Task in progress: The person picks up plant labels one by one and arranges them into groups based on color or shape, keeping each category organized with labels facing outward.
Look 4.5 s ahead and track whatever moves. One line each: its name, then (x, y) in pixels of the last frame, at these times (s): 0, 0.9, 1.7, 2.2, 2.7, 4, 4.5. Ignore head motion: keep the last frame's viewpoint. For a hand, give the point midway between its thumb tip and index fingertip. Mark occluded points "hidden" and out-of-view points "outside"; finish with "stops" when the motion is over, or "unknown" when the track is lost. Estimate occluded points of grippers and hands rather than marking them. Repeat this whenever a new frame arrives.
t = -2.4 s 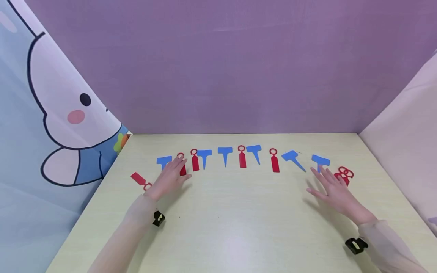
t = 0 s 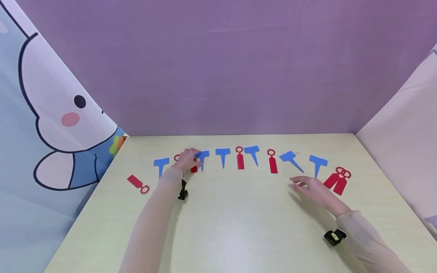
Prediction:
blue T-shaped plant label: (203, 158) (202, 159) (210, 171) (217, 177) stops
left hand: (200, 158) (201, 159) (209, 166) (216, 172) (217, 175) stops
right hand: (291, 184) (292, 185) (289, 184) (287, 183) (285, 183) (285, 184) (282, 180)

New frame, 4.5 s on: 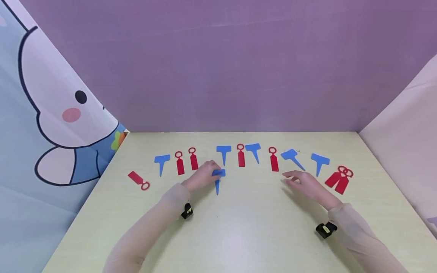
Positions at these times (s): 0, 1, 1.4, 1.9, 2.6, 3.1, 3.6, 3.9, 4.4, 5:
left hand: (220, 175) (218, 184) stops
right hand: (283, 179) (258, 162) (244, 157) (229, 153) (222, 152) (223, 152) (222, 152) (223, 153) stops

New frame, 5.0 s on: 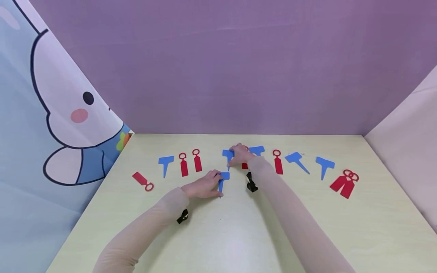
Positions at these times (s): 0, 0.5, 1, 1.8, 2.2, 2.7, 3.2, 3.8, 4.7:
blue T-shaped plant label: (229, 156) (229, 156) (230, 156) (229, 155) (230, 155) (233, 154) (235, 160) (238, 171) (239, 178)
right hand: (227, 158) (227, 158) (227, 158) (226, 157) (226, 156) (231, 150) (235, 154) (238, 165) (239, 172)

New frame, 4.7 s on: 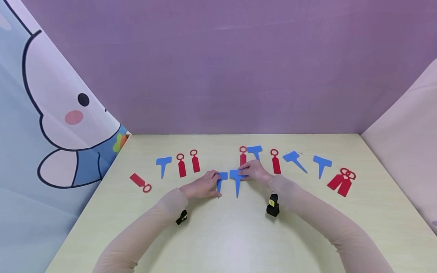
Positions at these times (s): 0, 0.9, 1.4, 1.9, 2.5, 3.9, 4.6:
right hand: (237, 172) (235, 174) (236, 174) (241, 166) (250, 156) (253, 149) (254, 149)

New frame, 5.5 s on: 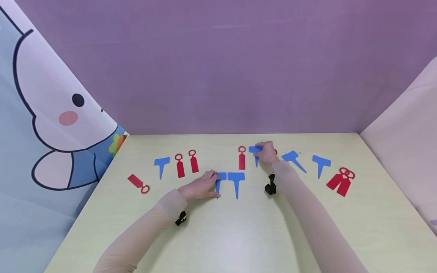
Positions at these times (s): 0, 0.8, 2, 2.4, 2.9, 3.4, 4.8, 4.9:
blue T-shaped plant label: (256, 152) (255, 155) (257, 169) (256, 175) (255, 178) stops
right hand: (253, 150) (255, 150) (259, 163) (258, 168) (258, 171) (258, 173) stops

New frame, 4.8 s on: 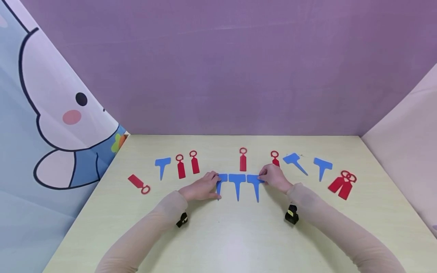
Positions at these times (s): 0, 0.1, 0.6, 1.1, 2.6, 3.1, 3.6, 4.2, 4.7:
right hand: (258, 178) (258, 177) (264, 170) (275, 166) (291, 156) stops

